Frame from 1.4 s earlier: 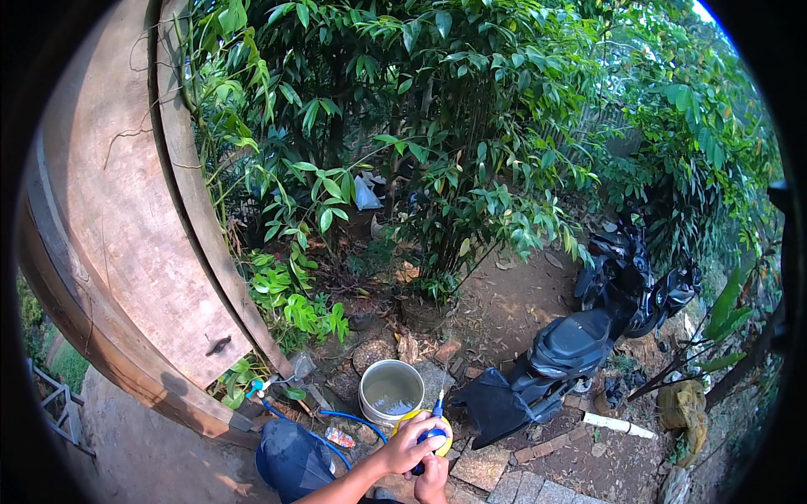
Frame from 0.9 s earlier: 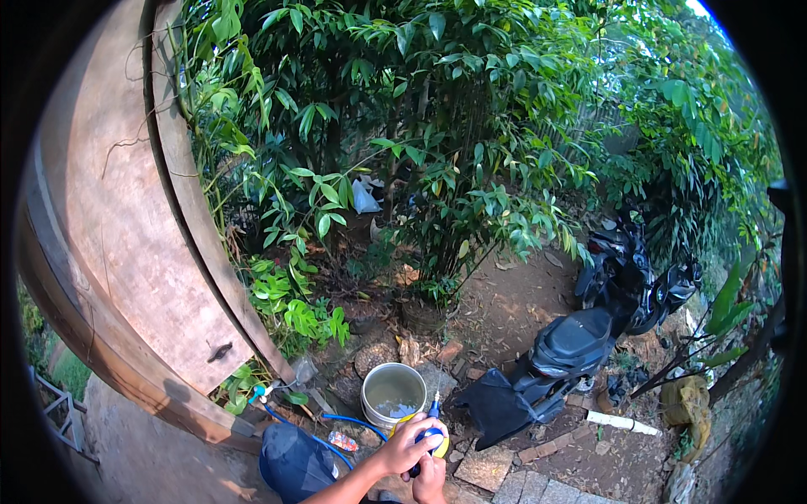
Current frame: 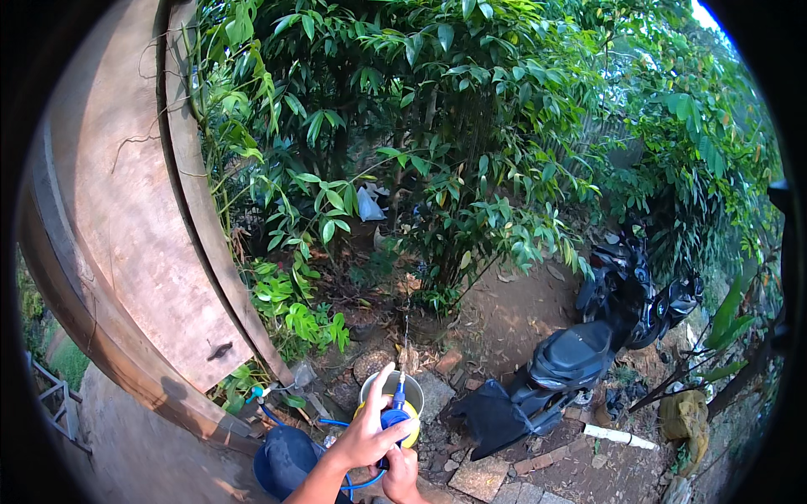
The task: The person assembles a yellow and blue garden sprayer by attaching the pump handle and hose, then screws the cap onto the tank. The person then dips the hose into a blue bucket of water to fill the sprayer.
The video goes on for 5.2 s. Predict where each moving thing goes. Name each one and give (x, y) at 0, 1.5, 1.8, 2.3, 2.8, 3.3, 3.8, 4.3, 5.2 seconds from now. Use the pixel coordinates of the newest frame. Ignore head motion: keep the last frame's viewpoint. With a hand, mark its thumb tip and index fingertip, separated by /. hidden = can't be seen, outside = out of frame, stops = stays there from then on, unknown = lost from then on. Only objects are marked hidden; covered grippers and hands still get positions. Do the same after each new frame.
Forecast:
yellow sprayer tank: (387, 423) (407, 426) (426, 440) (427, 430) (433, 438) (434, 426) (430, 431) (463, 442) (393, 450)
blue sprayer pump head: (395, 423) (421, 420) (425, 431) (414, 428) (421, 437) (429, 434) (424, 427) (457, 434) (422, 453)
left hand: (413, 425)/(388, 368) (434, 401)/(410, 319) (435, 415)/(443, 407) (427, 423)/(436, 408) (430, 432)/(440, 418) (440, 439)/(437, 382) (435, 425)/(417, 373) (467, 421)/(477, 422) (436, 450)/(438, 446)
right hand: (392, 445)/(373, 461) (415, 439)/(388, 461) (416, 441)/(402, 438) (397, 443)/(388, 437) (409, 455)/(398, 454) (422, 454)/(406, 466) (418, 445)/(397, 458) (460, 445)/(440, 451) (420, 471)/(408, 476)

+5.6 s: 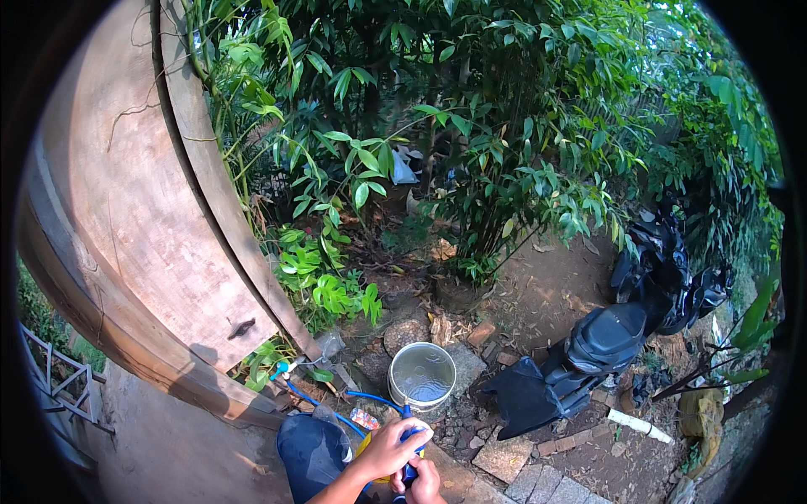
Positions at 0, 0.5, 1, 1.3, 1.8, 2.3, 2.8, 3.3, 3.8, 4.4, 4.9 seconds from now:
yellow sprayer tank: (377, 451) (349, 446) (341, 438) (346, 433) (338, 436) (330, 435) (331, 429) (327, 429) (333, 431) (340, 429) (349, 429)
blue sprayer pump head: (411, 444) (414, 446) (408, 437) (406, 429) (382, 420) (374, 418) (376, 406) (377, 392) (377, 394) (384, 394) (389, 397)
left hand: (425, 434)/(425, 436) (438, 448)/(421, 441) (431, 435)/(413, 431) (426, 425)/(414, 425) (389, 404)/(390, 411) (377, 404)/(380, 410) (378, 389)/(382, 400) (380, 368)/(383, 381) (373, 369)/(371, 388) (382, 375)/(380, 391) (388, 380)/(394, 390)
right hand: (415, 453)/(402, 471) (420, 457)/(403, 483) (414, 450)/(394, 479) (410, 446)/(393, 471) (382, 433)/(366, 462) (378, 433)/(371, 465) (378, 426)/(362, 452) (381, 408)/(363, 437) (378, 406)/(362, 437) (383, 412)/(365, 438) (387, 415)/(370, 441)

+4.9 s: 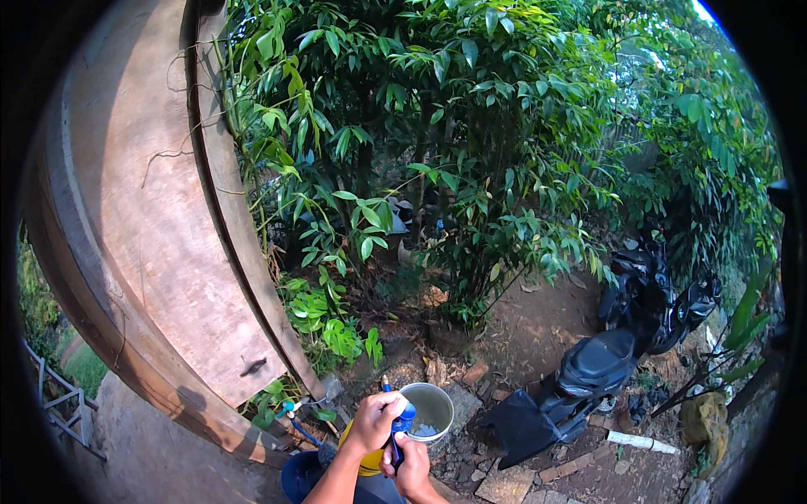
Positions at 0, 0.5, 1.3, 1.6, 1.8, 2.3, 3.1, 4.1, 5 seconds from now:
yellow sprayer tank: (366, 449) (373, 449) (375, 454) (366, 456) (360, 458) (382, 462) outside outside outside
blue sprayer pump head: (400, 418) (402, 421) (371, 454) (355, 453) (337, 461) (378, 454) outside outside outside
left hand: (400, 401)/(403, 413) (408, 406)/(403, 397) (398, 439)/(394, 438) (393, 448)/(370, 456) (392, 479)/(348, 475) (393, 467)/(359, 415) outside outside outside
right hand: (399, 435)/(384, 460) (400, 436)/(384, 464) (352, 486)/(357, 477) (340, 478)/(344, 474) (335, 472)/(335, 473) (385, 474)/(380, 497) outside outside outside

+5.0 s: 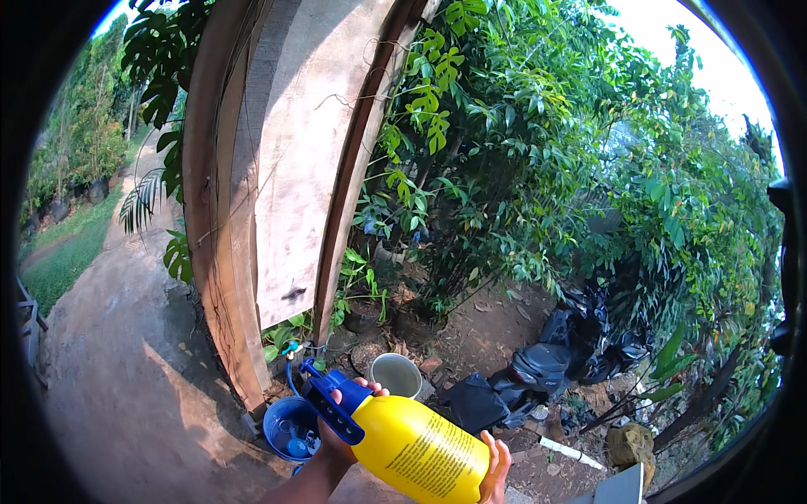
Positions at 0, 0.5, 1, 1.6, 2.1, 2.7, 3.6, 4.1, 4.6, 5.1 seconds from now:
yellow sprayer tank: (422, 451) (410, 452) (410, 466) (400, 457) (387, 450) (361, 463) (349, 462) (354, 464) stops
blue sprayer pump head: (335, 396) (349, 393) (362, 416) (380, 438) (374, 435) (343, 484) (338, 489) stops
left hand: (334, 393)/(361, 385) (340, 384)/(367, 386) (367, 411)/(377, 399) (403, 443)/(394, 425) (389, 439)/(380, 423) (343, 489)/(345, 475) (344, 462)/(338, 445) (353, 463)/(352, 458) (344, 455)/(344, 453) (291, 438)/(289, 431)
right hand: (465, 490)/(481, 442) outside/(454, 463) (451, 485)/(437, 463) (392, 489)/(412, 443) (376, 472)/(393, 445) (355, 468)/(373, 454) (356, 488)/(358, 465) (351, 473)/(363, 457) (356, 473)/(361, 462) (316, 443)/(321, 431)

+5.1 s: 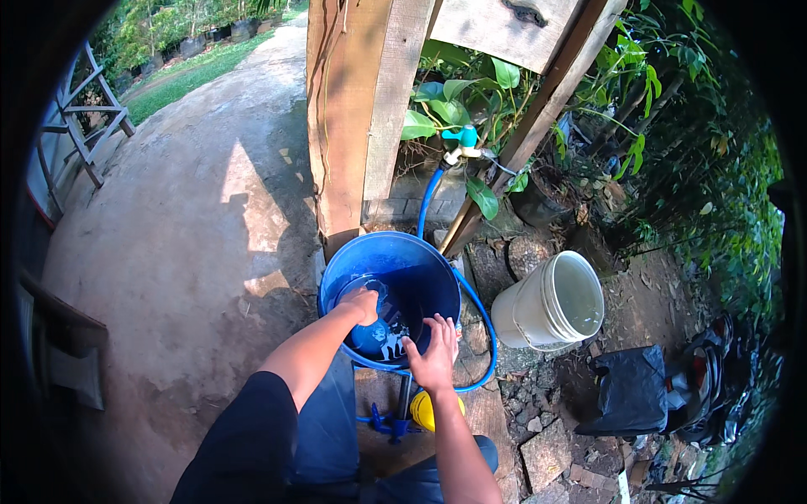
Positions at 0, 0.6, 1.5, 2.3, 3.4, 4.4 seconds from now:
small clear plastic cup: (375, 292) (375, 296) (407, 299) (478, 408) (464, 420) (469, 421)
left hand: (370, 313)/(374, 301) (369, 313)/(367, 307) (401, 299)/(399, 292) (437, 414)/(441, 402) (420, 424)/(444, 409) (422, 420)/(446, 410)
right hand: (411, 342)/(433, 323) (409, 346)/(415, 337) (403, 342)/(420, 319) (461, 414)/(486, 399) (457, 429)/(477, 411) (467, 430)/(480, 411)

